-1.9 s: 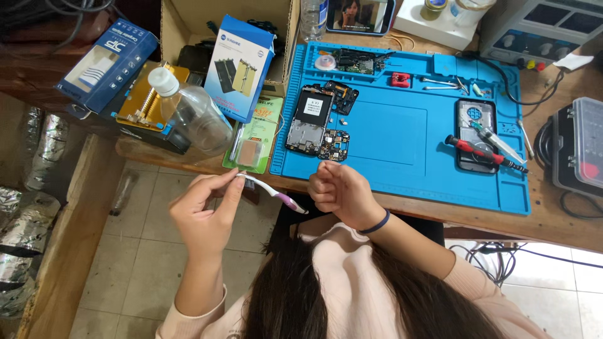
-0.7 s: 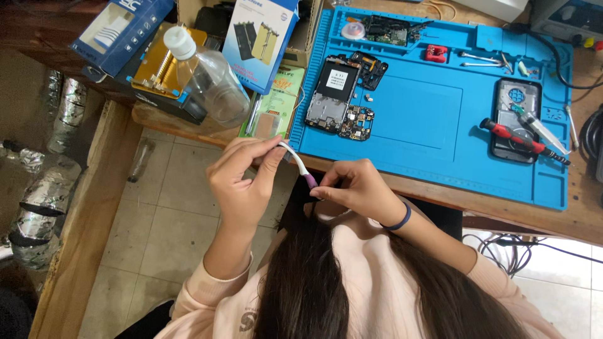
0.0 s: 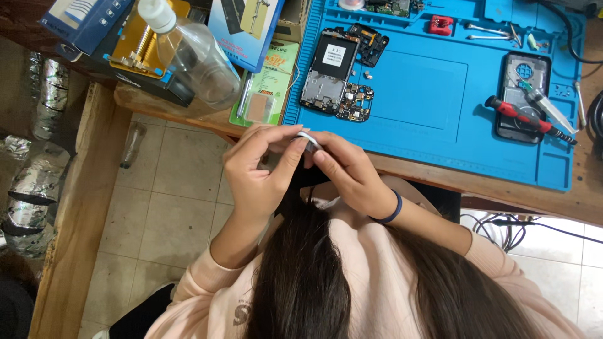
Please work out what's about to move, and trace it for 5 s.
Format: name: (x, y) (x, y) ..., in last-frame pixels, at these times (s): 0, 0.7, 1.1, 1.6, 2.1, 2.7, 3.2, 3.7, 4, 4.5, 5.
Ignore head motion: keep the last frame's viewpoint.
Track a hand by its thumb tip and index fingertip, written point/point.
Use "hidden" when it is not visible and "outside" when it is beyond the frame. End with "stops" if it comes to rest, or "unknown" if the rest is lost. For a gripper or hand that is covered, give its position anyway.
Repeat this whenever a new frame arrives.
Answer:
white and purple toothbrush: (312, 145) (315, 145) (318, 150) (319, 149) (320, 152) stops
left hand: (305, 136)/(300, 129) (314, 146)/(305, 129) (316, 151)/(309, 137) (320, 152)/(311, 136) (320, 151)/(312, 140) (321, 152)/(314, 144) (322, 153)/(313, 145) (318, 152)/(311, 141) (316, 151)/(314, 131) (324, 157)/(317, 135) (318, 153)/(314, 135)
right hand: (317, 154)/(299, 138) (324, 152)/(309, 138) (327, 154)/(311, 157) (323, 156)/(312, 153) (327, 153)/(313, 163) (330, 155)/(318, 168) (334, 153)/(316, 165) (326, 159)/(316, 145) (328, 165)/(327, 150) (330, 162)/(330, 152) (327, 164)/(326, 155)

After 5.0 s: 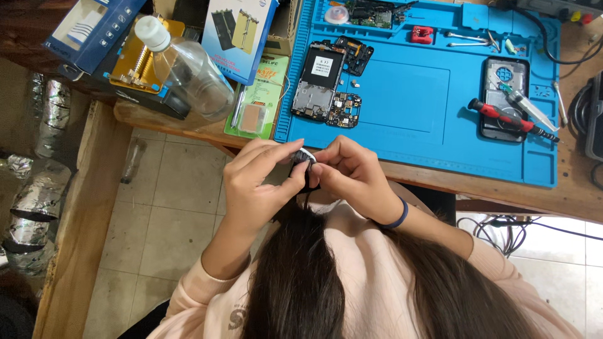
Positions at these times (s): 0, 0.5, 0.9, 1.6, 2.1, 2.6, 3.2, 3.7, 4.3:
left hand: (306, 157)/(302, 141) (304, 159)/(301, 145) (307, 161)/(301, 144) (305, 163)/(301, 146) (307, 163)/(306, 148) (308, 165)/(307, 152) (313, 165)/(310, 151) (309, 164)/(308, 149) (314, 162)/(303, 146)
right hand: (318, 169)/(316, 160) (316, 170)/(314, 163) (315, 172)/(315, 164) (314, 172)/(314, 162) (324, 163)/(320, 166) (323, 164)/(319, 166) (324, 169)/(325, 168) (322, 168)/(322, 168) (318, 166)/(315, 167)

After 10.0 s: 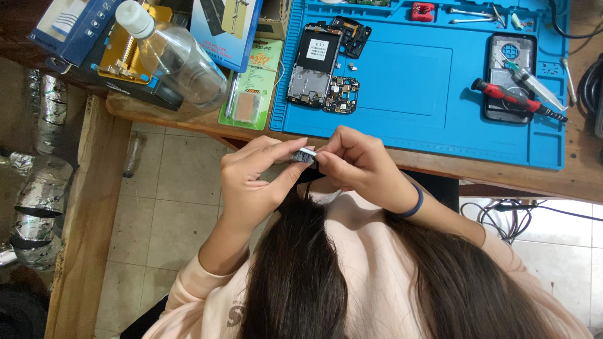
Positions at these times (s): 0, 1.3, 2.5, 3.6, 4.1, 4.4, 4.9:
white and purple toothbrush: (310, 154) (311, 156) (336, 175) (317, 153) (306, 149) stops
left hand: (304, 156)/(304, 141) (303, 158)/(301, 143) (306, 156)/(299, 136) (296, 137)/(292, 127) (302, 139)/(300, 133) stops
right hand: (321, 156)/(321, 162) (324, 155)/(323, 168) (344, 150)/(347, 159) (323, 151)/(307, 142) (310, 156)/(295, 158) (308, 154)/(302, 167) (305, 156)/(306, 176)

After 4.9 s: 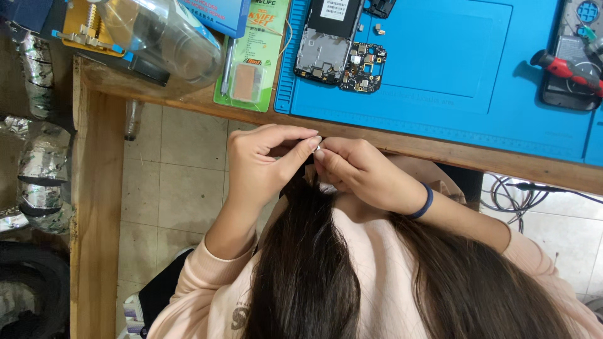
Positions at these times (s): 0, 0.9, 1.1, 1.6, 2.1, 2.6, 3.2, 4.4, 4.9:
right hand: (318, 150)/(318, 174) (321, 153)/(321, 177) (321, 154)/(323, 176) (320, 152)/(323, 175) (320, 152)/(322, 175) (321, 155)/(323, 177) (323, 157)/(330, 176) (328, 155)/(324, 158) (331, 155)/(332, 162)

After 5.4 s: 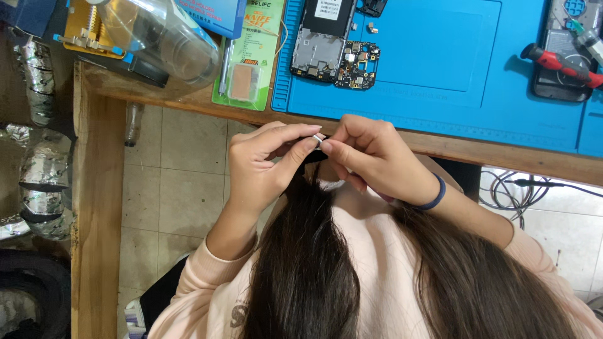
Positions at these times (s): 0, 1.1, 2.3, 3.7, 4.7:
white and purple toothbrush: (319, 141) (328, 146) (356, 173) (370, 190) hidden
left hand: (315, 136)/(316, 128) (324, 141)/(327, 134) (326, 145)/(329, 139) (327, 151)/(330, 141) (334, 153)/(340, 147)
right hand: (328, 147)/(330, 159) (336, 153)/(341, 167) (338, 156)/(343, 172) (335, 165)/(341, 173) (342, 151)/(333, 150)

